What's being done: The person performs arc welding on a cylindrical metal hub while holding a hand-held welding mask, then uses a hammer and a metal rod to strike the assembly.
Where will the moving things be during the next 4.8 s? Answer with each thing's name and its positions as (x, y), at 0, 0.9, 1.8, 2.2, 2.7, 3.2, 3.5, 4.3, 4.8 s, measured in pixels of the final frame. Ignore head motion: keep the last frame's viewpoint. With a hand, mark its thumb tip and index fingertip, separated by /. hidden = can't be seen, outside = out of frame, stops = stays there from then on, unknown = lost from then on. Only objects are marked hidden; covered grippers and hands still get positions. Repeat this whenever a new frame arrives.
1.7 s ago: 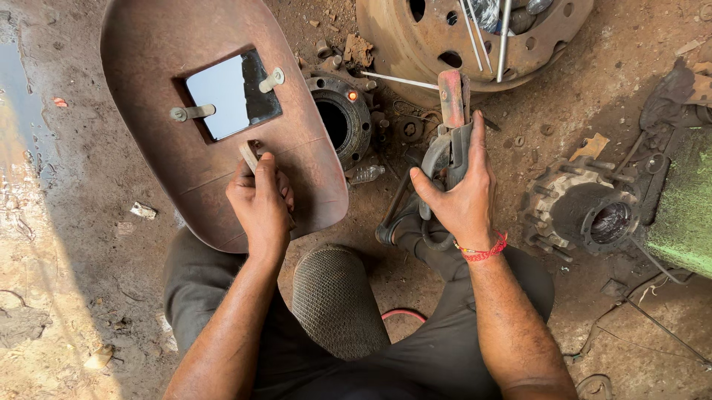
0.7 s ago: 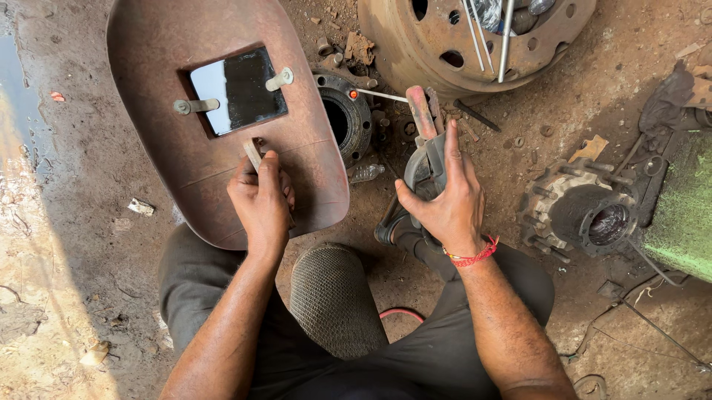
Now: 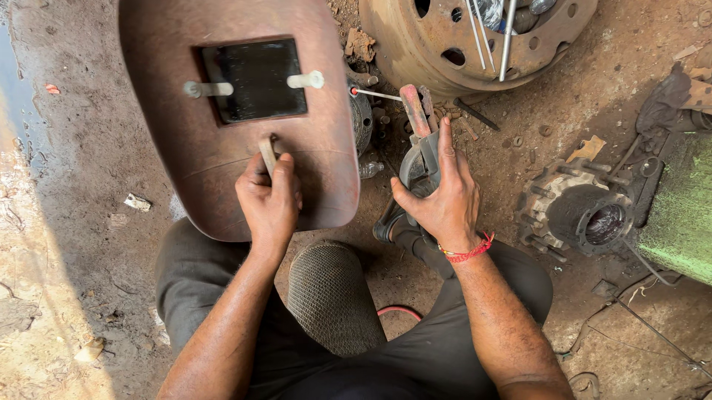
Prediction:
brown hand-held welding mask: (245, 106) (373, 129) (372, 131) (370, 129) (230, 112) (236, 110) (234, 111) (238, 107) (242, 105)
electrode holder with welding rod: (424, 144) hidden hidden hidden (459, 132) (453, 131) (447, 134) (425, 142) (425, 140)
left hand: (287, 156)/(292, 171) (350, 201)/(338, 209) (350, 200)/(339, 207) (349, 199)/(338, 210) (269, 152)/(275, 166) (273, 153)/(280, 170) (273, 153)/(279, 173) (283, 153)/(289, 173) (286, 156)/(292, 173)
right hand: (396, 182)/(452, 115) (410, 188)/(425, 167) (410, 187)/(427, 165) (409, 184)/(434, 153) (419, 166)/(492, 111) (413, 168)/(485, 111) (408, 172)/(479, 112) (398, 180)/(455, 115) (397, 180)/(454, 114)

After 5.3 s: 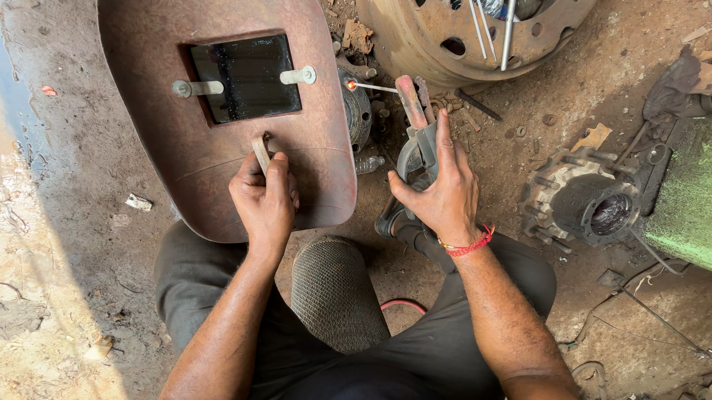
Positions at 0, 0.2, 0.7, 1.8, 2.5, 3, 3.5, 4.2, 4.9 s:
brown hand-held welding mask: (234, 103) (235, 104) (342, 111) (371, 126) (178, 142) outside outside outside outside
electrode holder with welding rod: (419, 136) (419, 136) (430, 177) hidden (548, 162) (564, 220) (563, 203) (559, 194) (549, 202)
left hand: (280, 154)/(288, 169) (281, 155)/(288, 171) (332, 187)/(320, 199) (348, 201)/(333, 210) (231, 204)/(230, 194) outside outside outside outside
right hand: (394, 175)/(450, 108) (394, 175)/(450, 107) (401, 175)/(436, 129) (406, 180)/(422, 152) (515, 163)/(577, 135) (606, 210)/(593, 199) (569, 190)/(577, 188) (570, 179)/(579, 179) (563, 192)/(570, 191)

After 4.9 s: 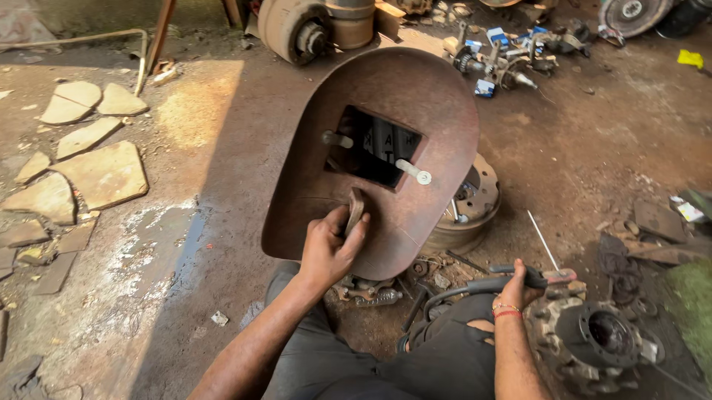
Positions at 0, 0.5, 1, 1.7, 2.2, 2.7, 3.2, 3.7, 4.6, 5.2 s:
brown hand-held welding mask: (370, 163) (372, 165) (365, 175) (365, 180) (369, 179) (375, 179) (383, 179) (377, 184) (300, 242) (334, 259)
electrode holder with welding rod: (525, 279) (528, 275) (524, 275) (530, 271) (531, 274) (530, 276) (536, 280) (542, 286) (547, 288) (562, 307)
left hand: (365, 220)/(357, 225) (368, 224)/(358, 232) (360, 231)/(354, 236) (359, 238)/(353, 244) (363, 238)/(357, 242) (367, 237)/(360, 244) (376, 239)/(368, 248) (376, 237)/(364, 249) (314, 273)/(314, 286) (337, 284)/(336, 289)
right hand: (522, 260)/(540, 274) (522, 259)/(537, 270) (515, 256)/(534, 268) (521, 255)/(539, 266) (522, 257)/(541, 271) (519, 260)/(541, 274) (526, 265)/(543, 279) (528, 266)/(549, 278) (531, 275)/(550, 284) (539, 282)/(562, 292)

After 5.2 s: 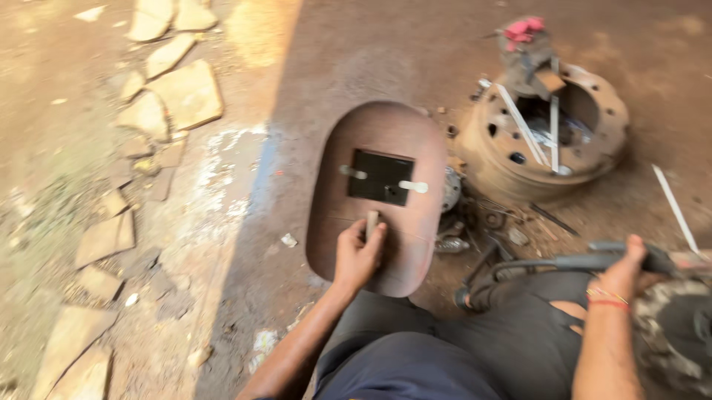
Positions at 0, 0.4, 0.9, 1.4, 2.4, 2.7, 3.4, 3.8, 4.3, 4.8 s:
brown hand-held welding mask: (377, 198) (365, 204) (392, 250) (415, 258) (414, 283) (423, 264) (425, 273) (428, 273) stops
electrode holder with welding rod: (651, 261) (592, 245) (457, 215) (434, 228) (448, 308) (454, 280) (471, 286) (474, 287) stops
metal hammer: (481, 262) (481, 262) (481, 262) (481, 262) (511, 270) (510, 223) (437, 160) (445, 140) (436, 143) (448, 142)
left hand: (379, 226)/(379, 230) (375, 232)/(374, 237) (410, 264)/(403, 244) (426, 278)/(426, 282) (434, 321)/(424, 321) (445, 307)/(429, 306) (455, 324)/(443, 319) (456, 324)/(442, 319) (460, 323)/(446, 319) (462, 323)/(447, 319)
right hand: (628, 230)/(655, 243) (565, 230)/(606, 240) (431, 239)/(474, 205) (428, 251)/(442, 220) (494, 271)/(498, 277) (511, 241)/(523, 253) (458, 164)/(472, 162) (466, 152)/(479, 152) (456, 152)/(470, 151) (464, 155)/(481, 158)

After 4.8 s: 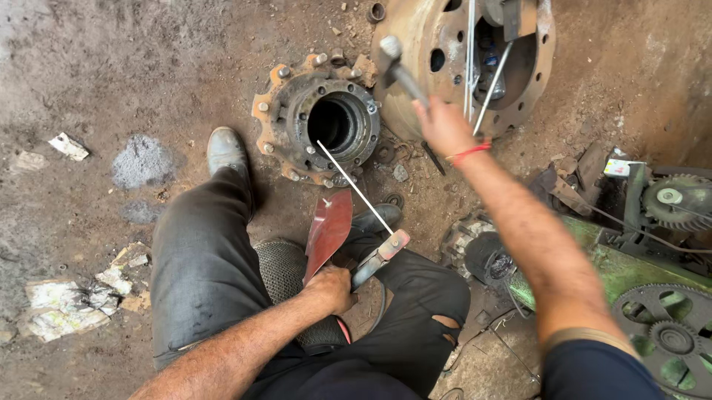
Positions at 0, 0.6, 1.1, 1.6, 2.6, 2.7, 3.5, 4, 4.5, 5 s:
brown hand-held welding mask: (328, 234) (328, 236) (326, 231) (321, 231) (323, 224) (319, 221) (323, 227) (321, 226) (325, 224) (336, 222)
electrode holder with welding rod: (377, 259) (378, 257) (369, 251) (366, 250) (367, 244) (365, 243) (368, 249) (366, 249) (369, 247) (375, 249)
metal hammer: (403, 76) (389, 112) (596, 148) (407, 97) hidden hidden (499, 151) (446, 132) (435, 167) (462, 199)
left hand: (357, 301)/(338, 287) (361, 299)/(340, 282) (366, 293)/(335, 284) (364, 289)/(334, 276) (364, 285)/(336, 274) (363, 286)/(336, 275) (364, 287)/(336, 276) (361, 288)/(333, 277) (367, 289)/(336, 281) (372, 289)/(342, 280)
right hand: (416, 107)/(427, 114) (398, 140)/(412, 144) (541, 145)/(529, 151) (395, 139)/(398, 149) (635, 130)/(606, 107) (575, 101)/(561, 95) (449, 118)/(453, 122) (414, 149)/(417, 154) (417, 183)/(415, 184) (455, 184)/(436, 201)

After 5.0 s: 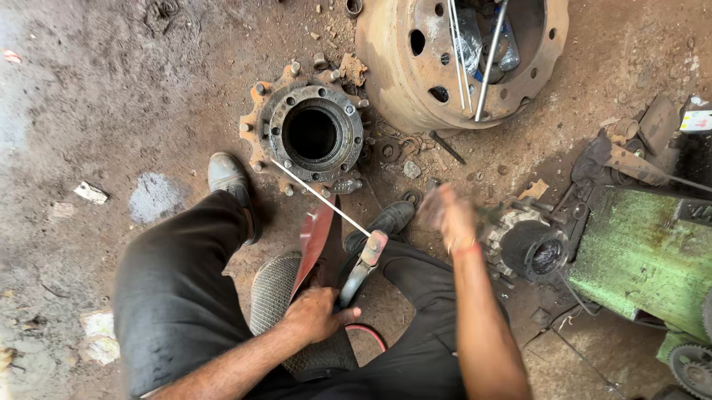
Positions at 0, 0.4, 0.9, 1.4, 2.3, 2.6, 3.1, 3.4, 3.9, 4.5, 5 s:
brown hand-held welding mask: (317, 244) (330, 245) (323, 195) (224, 86) (238, 106) (270, 112) (352, 138) (379, 160) (270, 108) (319, 130) (272, 111)
electrode holder with welding rod: (363, 268) (363, 259) (537, 196) (442, 186) (423, 173) (420, 174) (424, 213) (424, 200) (424, 175) (422, 182) (422, 176)
metal hammer: (439, 209) (473, 187) stops
left hand: (359, 314)/(332, 304) (366, 316)/(342, 299) (287, 232)/(298, 223) (272, 149)/(269, 152) (272, 152)/(277, 183) (293, 162)/(297, 189) (346, 200)/(334, 222) (363, 220)/(353, 232) (294, 166)/(298, 192) (322, 179)/(321, 202) (292, 160)/(296, 190)
right hand: (446, 184)/(428, 205) (347, 295)/(362, 255) (494, 208)/(561, 186) (406, 223)/(472, 170) (390, 213)/(445, 161) (389, 210)/(443, 159) (397, 213)/(437, 173) (403, 218)/(420, 205) (391, 210)/(450, 162) (390, 212)/(447, 162) (390, 211)/(444, 164)

